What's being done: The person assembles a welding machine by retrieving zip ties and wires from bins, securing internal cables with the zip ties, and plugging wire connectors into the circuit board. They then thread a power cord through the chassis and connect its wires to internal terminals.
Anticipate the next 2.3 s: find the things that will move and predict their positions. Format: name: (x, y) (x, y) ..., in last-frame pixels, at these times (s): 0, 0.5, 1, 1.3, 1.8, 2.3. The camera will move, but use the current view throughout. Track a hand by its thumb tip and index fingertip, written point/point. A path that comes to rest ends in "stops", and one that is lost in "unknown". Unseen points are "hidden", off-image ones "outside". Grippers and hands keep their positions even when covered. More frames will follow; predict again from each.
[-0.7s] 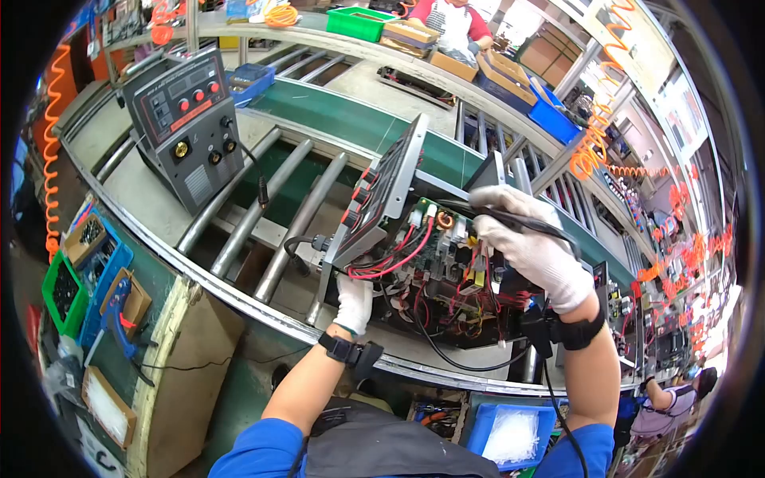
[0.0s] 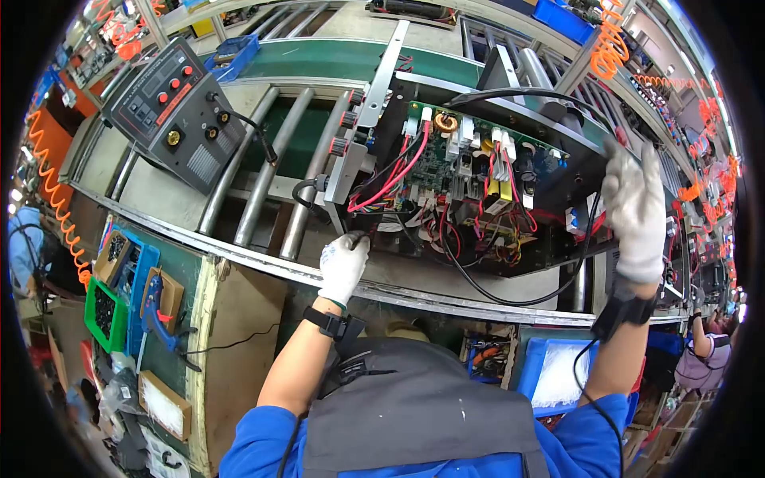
short black internal wire: (365, 237) (393, 262) (388, 256) (398, 236) (411, 232) (407, 231)
left hand: (366, 238)/(365, 239) (395, 268)/(394, 272) (373, 280)/(378, 288) (372, 267)/(376, 279) (371, 274)/(375, 279) (371, 274)/(373, 281)
right hand: (649, 150)/(612, 138) (400, 272)/(400, 260) (382, 281)/(380, 280) (394, 257)/(395, 254) (405, 249)/(409, 240) (403, 243)/(406, 235)

